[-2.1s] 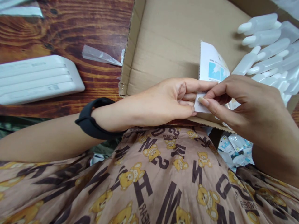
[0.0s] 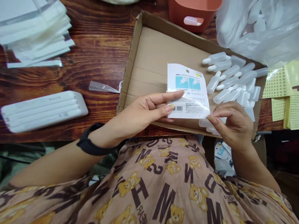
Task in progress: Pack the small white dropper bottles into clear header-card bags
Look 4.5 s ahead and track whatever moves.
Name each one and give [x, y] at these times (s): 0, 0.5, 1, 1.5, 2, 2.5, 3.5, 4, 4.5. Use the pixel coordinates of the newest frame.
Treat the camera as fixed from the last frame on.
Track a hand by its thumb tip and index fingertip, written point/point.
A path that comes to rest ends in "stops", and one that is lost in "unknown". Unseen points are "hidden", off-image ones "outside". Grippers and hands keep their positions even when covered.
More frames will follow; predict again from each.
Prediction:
clear header-card bag with bottles: [188, 91] [186, 94] [193, 132] [199, 134] [194, 141] [191, 141] [194, 142] hidden hidden
left hand: [180, 106]/[184, 92] [164, 120]/[169, 89] [185, 130]/[195, 127] [186, 132]/[187, 133] [199, 143]/[190, 141] [194, 139]/[191, 139] [198, 141]/[193, 141] [210, 99]/[204, 87] [196, 107]/[189, 104]
right hand: [208, 117]/[207, 119] [219, 130]/[217, 129] [234, 147]/[215, 146] [221, 142]/[211, 139] [217, 138]/[214, 144] [209, 138]/[209, 141] [209, 141]/[211, 138] unknown

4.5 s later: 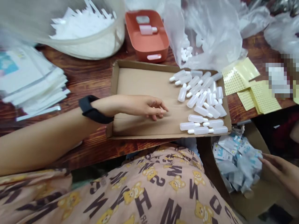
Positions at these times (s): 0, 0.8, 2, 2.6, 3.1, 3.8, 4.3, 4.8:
clear header-card bag: [21, 70] [21, 70] [21, 70] [21, 70] [21, 70] [21, 70] [21, 70] [58, 74]
white dropper bottle: [148, 29] [151, 27] outside [147, 120] [146, 118] [143, 124] [152, 123] [158, 123]
white dropper bottle: [182, 93] [182, 93] [177, 100] [163, 104] [153, 105] [152, 111] [158, 111] [164, 112]
left hand: [168, 115]/[167, 114] [150, 27]/[151, 26] outside [150, 106]/[148, 90] [148, 101]/[145, 88] [129, 105]/[139, 98] unknown
right hand: [262, 160]/[254, 159] [187, 95]/[182, 95] [180, 104]/[175, 96] [170, 116]/[167, 98] [164, 118]/[157, 105] [161, 118]/[163, 105] [159, 121]/[163, 110] [166, 120]/[167, 109]

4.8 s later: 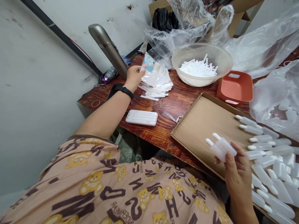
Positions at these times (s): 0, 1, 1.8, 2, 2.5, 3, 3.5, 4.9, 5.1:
clear header-card bag: [173, 86] [233, 121] [232, 135] [226, 132] [230, 145] [230, 144] [230, 145] [227, 145] [228, 147]
white dropper bottle: [216, 150] [229, 149] [226, 143] [222, 141] [225, 147] [227, 140] [224, 138] hidden hidden
white dropper bottle: [225, 145] [240, 147] [240, 146] [235, 144] [237, 144] [236, 139] [233, 137] hidden hidden
white adhesive backing strip: hidden [243, 165] [247, 170] [241, 167] [253, 183] [258, 183] [260, 187] [219, 167] [223, 169]
right hand: [226, 153]/[227, 144] [238, 156]/[245, 150] [235, 159]/[245, 151] [230, 159]/[237, 147] [225, 156]/[244, 142] [230, 155]/[247, 145] [232, 158]/[250, 151] [237, 165]/[243, 153] [238, 168]/[237, 161]

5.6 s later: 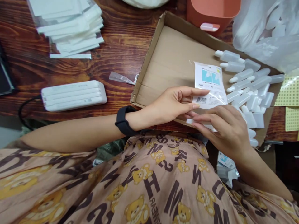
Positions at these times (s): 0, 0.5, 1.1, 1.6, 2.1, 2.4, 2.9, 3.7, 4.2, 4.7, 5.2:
clear header-card bag: [209, 89] [188, 65] [171, 50] [172, 57] [180, 75] [180, 72] [192, 85] [195, 93] [193, 90] [191, 89] [191, 88]
white adhesive backing strip: [199, 124] [192, 94] hidden hidden outside hidden hidden hidden hidden hidden hidden
left hand: [197, 105]/[209, 91] [182, 82]/[188, 66] [170, 75]/[178, 57] [169, 73]/[176, 55] [175, 89]/[182, 75] [173, 85]/[181, 71] [181, 94]/[189, 81] [187, 109]/[196, 97] [186, 113]/[201, 98] [189, 112]/[200, 99] [187, 113]/[199, 99]
right hand: [197, 122]/[199, 120] [181, 128]/[181, 132] [164, 94]/[165, 91] [161, 122]/[166, 127] outside outside [210, 100]/[204, 95] [188, 118]/[189, 115] [188, 104]/[189, 107] stops

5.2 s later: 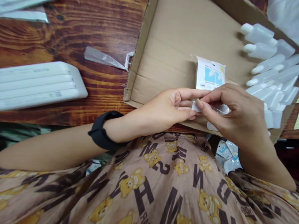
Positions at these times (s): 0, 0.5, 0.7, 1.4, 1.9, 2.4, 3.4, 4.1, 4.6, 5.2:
clear header-card bag: [209, 81] [209, 81] [212, 81] [223, 91] [233, 93] [235, 168] [248, 141] [224, 151] [213, 158] [211, 154]
left hand: [202, 115]/[217, 96] [206, 114]/[213, 86] [208, 107]/[213, 86] [203, 102]/[206, 82] [213, 99]/[206, 77] [267, 164]/[271, 148] outside/[294, 122] [216, 154]/[220, 142] [222, 154]/[205, 163] [223, 154]/[205, 161]
right hand: [201, 102]/[203, 107] [201, 103]/[202, 108] [201, 102]/[200, 107] [235, 114]/[238, 112] [272, 122]/[245, 117] [292, 183]/[275, 176] [265, 148]/[251, 156] [269, 162]/[245, 152] [252, 153]/[240, 147] [239, 148]/[239, 150]

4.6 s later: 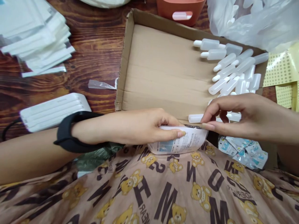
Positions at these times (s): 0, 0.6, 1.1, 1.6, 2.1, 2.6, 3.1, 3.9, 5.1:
white dropper bottle: hidden hidden hidden hidden hidden hidden outside [234, 80] [206, 99]
white dropper bottle: [207, 44] [207, 44] [207, 44] [207, 44] [207, 44] [207, 44] [208, 44] [204, 94] [201, 108]
left hand: [186, 135]/[178, 147] [186, 135]/[179, 146] [197, 151]/[204, 124] [180, 119]/[182, 113] [179, 114]/[185, 107] [178, 110]/[185, 106] [196, 37]/[204, 39] [211, 101]/[224, 61] outside

